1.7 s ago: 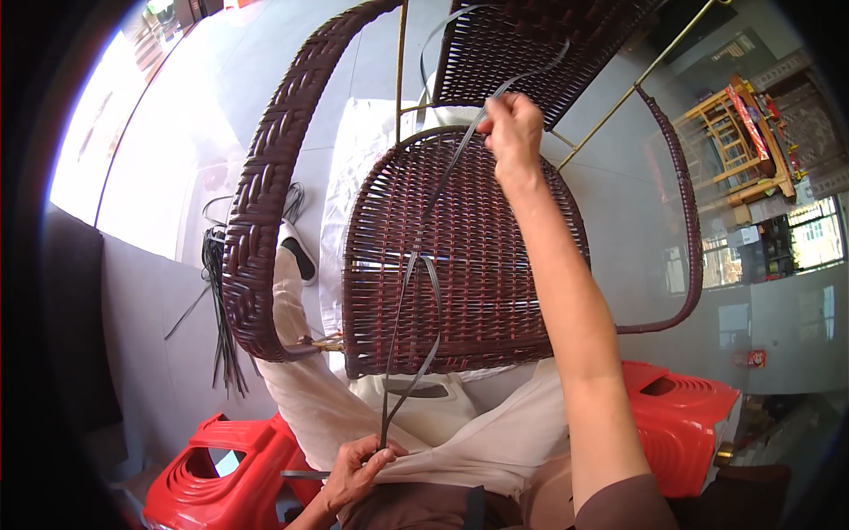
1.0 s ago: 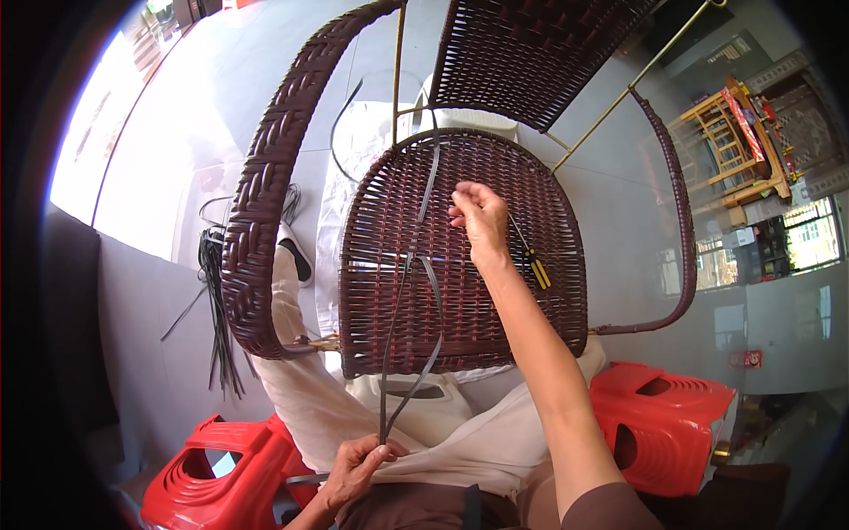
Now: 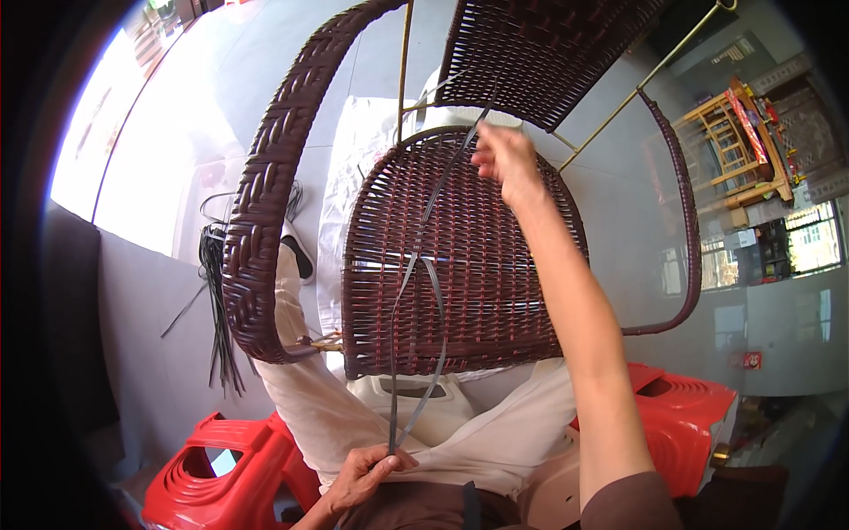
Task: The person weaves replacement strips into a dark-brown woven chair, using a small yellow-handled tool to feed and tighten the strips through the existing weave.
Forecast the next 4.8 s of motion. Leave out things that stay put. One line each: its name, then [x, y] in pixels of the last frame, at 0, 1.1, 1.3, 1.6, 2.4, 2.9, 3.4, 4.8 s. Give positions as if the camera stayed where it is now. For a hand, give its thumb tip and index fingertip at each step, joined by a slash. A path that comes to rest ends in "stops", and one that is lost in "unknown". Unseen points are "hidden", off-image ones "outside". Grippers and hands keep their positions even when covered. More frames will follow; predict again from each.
long dark-gray weaving strip: [415, 262] [416, 264] [415, 267] [410, 273] [434, 207] [444, 190] [478, 193] [425, 298]
left hand: [397, 458]/[409, 464] [384, 445]/[383, 419] [380, 454]/[373, 427] [339, 446]/[338, 435] [290, 140]/[418, 83] [445, 73]/[454, 57] [429, 105]/[458, 103] [366, 435]/[386, 438]
right hand: [479, 126]/[478, 137] [497, 168]/[506, 160] [477, 270]/[475, 266] [465, 331]/[463, 328] [418, 264]/[421, 246] [423, 266]/[426, 266] [462, 257]/[460, 248] [489, 256]/[481, 254]

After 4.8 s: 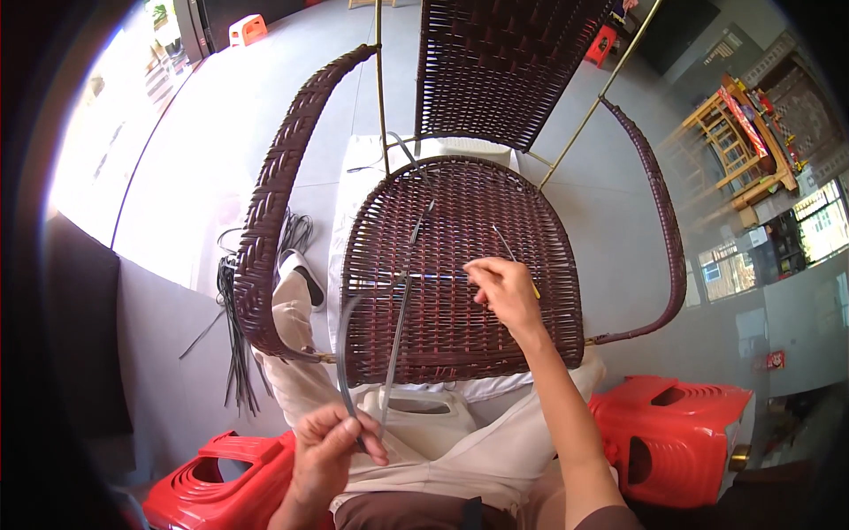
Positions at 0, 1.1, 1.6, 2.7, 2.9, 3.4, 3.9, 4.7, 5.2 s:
long dark-gray weaving strip: [403, 302] [409, 281] [411, 282] [415, 280] [414, 277] [417, 246] [418, 233] [423, 204] [420, 185]
left hand: [349, 420]/[369, 426] [401, 419]/[415, 422] [414, 380]/[430, 386] [415, 320]/[427, 335] [413, 326]/[426, 341] [413, 318]/[422, 327] [415, 290]/[418, 301] [415, 277]/[404, 283] [403, 270]/[398, 272]
right hand: [471, 270]/[465, 269] [447, 164]/[448, 170] [433, 211]/[438, 210] [465, 136]/[463, 146] [418, 212]/[422, 214] [419, 206]/[418, 208] [412, 214]/[417, 216] [417, 191]/[420, 193] [415, 165]/[418, 166]

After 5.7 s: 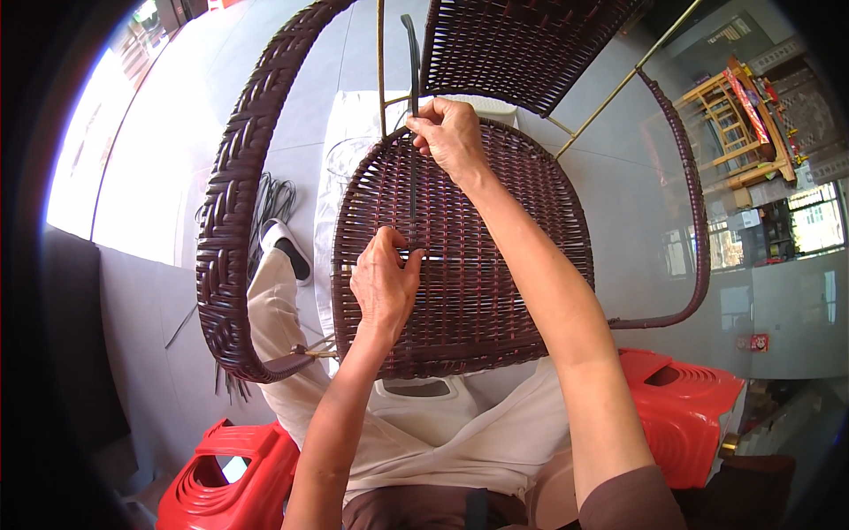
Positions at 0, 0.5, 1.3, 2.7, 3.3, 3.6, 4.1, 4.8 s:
long dark-gray weaving strip: [414, 146] [424, 146] [426, 147] [410, 261] [421, 267] [441, 354] [475, 333] [491, 319]
left hand: [416, 253]/[399, 248] [379, 246]/[376, 230] [376, 254]/[390, 232] [425, 366]/[434, 371] [414, 442]/[418, 444] [424, 432]/[426, 431] [398, 462]/[400, 457] [433, 369]/[441, 350]
right hand: [407, 122]/[409, 124] [423, 108]/[425, 109] [432, 94]/[428, 105] [460, 348]/[454, 326] [444, 335]/[458, 301] [424, 413]/[429, 398] [487, 326]/[471, 331] [489, 349]/[472, 356]

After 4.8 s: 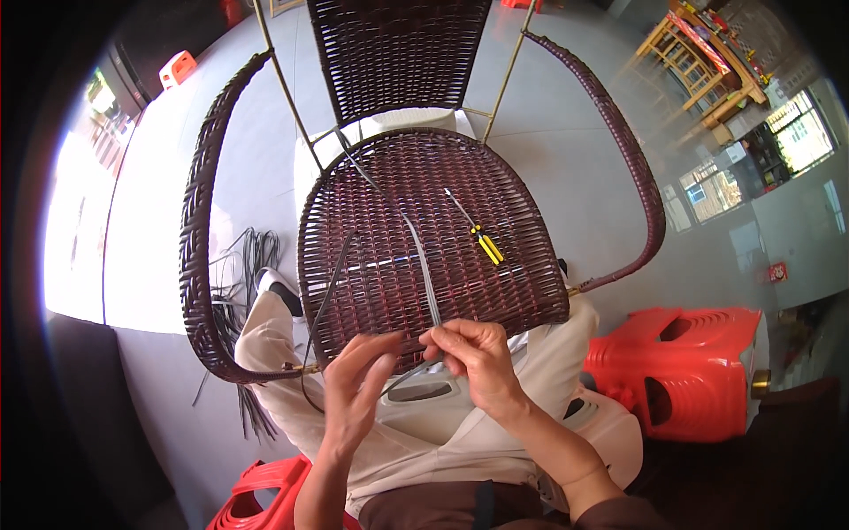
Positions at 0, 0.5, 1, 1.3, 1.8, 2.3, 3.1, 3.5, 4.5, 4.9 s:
long dark-gray weaving strip: [432, 302] [390, 321] [392, 319] [397, 329] [385, 316] [407, 329] [445, 318] [427, 342] [392, 356] [417, 358]
left hand: [389, 358]/[397, 340] [379, 249]/[401, 263] [353, 260]/[399, 258] [399, 376]/[427, 372] [383, 319]/[395, 318] [406, 350]/[415, 351] [441, 430]/[446, 431] [407, 370]/[419, 358] [378, 294]/[390, 294] [418, 362]/[416, 364]
right hand: [437, 330]/[423, 341] [418, 395]/[413, 404] [433, 441]/[428, 448] [438, 425]/[428, 434] [425, 457]/[423, 458] [431, 366]/[424, 344] [439, 288]/[428, 292] [426, 355]/[415, 356] [437, 472]/[435, 472] [406, 339]/[401, 327]

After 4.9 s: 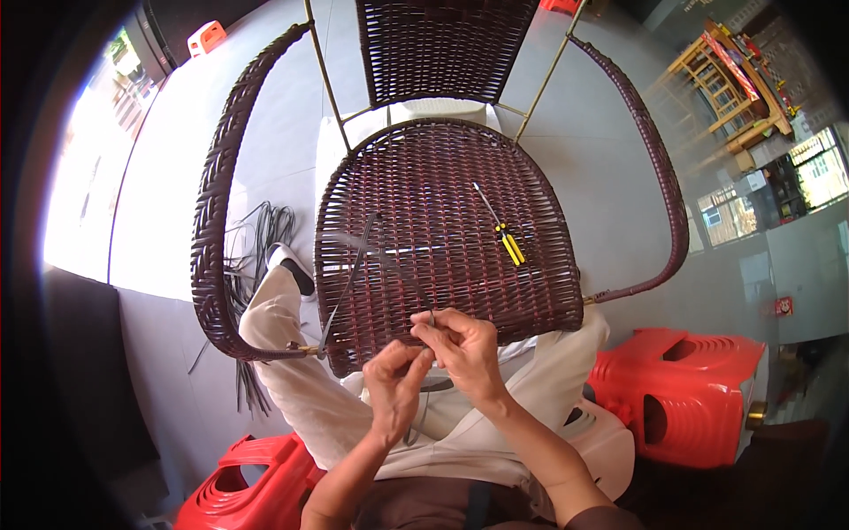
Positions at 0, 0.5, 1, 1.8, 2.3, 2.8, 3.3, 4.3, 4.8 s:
long dark-gray weaving strip: [427, 351] [449, 349] [461, 316] [396, 319] [362, 300] [393, 321] [391, 316] [391, 318] [388, 308]
yellow-handled screwdriver: [501, 228] [501, 228] [501, 228] [501, 228] [501, 228] [501, 228] [491, 226] [410, 248] [408, 249]
left hand: [428, 354]/[425, 356] [434, 408]/[431, 410] [423, 409]/[421, 405] [362, 272]/[373, 285] [320, 235]/[329, 242] [384, 226]/[389, 238] [384, 232]/[390, 243] stops
right hand: [419, 330]/[414, 318] [456, 280]/[439, 287] [485, 238]/[462, 246] [409, 312]/[402, 320] [380, 262]/[379, 251] [431, 323]/[416, 305] [491, 243]/[498, 221] [421, 269]/[414, 240] [415, 269]/[412, 243]

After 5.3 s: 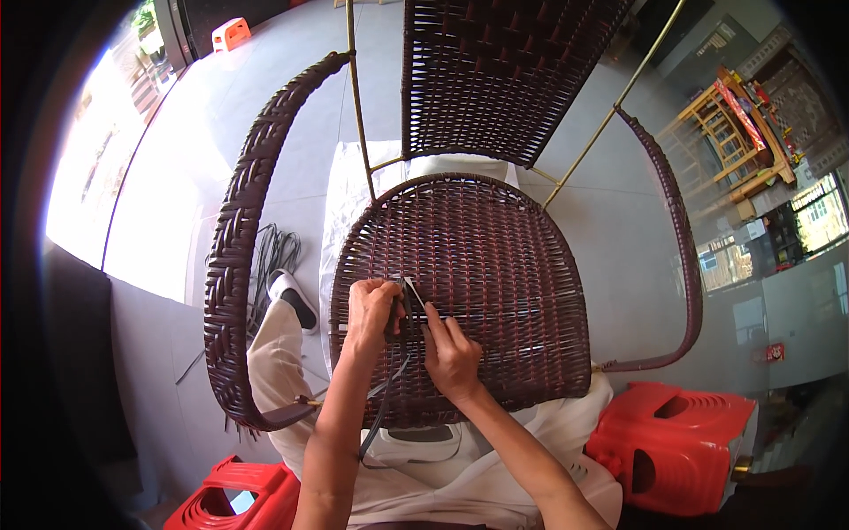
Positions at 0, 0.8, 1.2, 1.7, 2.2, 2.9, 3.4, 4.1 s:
yellow-handled screwdriver: [427, 314] [427, 311] [428, 312] [428, 312] [440, 299] [428, 308] [430, 306] [439, 298]
right hand: [429, 327]/[431, 305] [428, 327]/[431, 306] [428, 326]/[431, 305] [429, 329]/[432, 306] [442, 312]/[440, 291] [432, 321]/[432, 298] [434, 321]/[433, 298] [440, 309]/[441, 289]

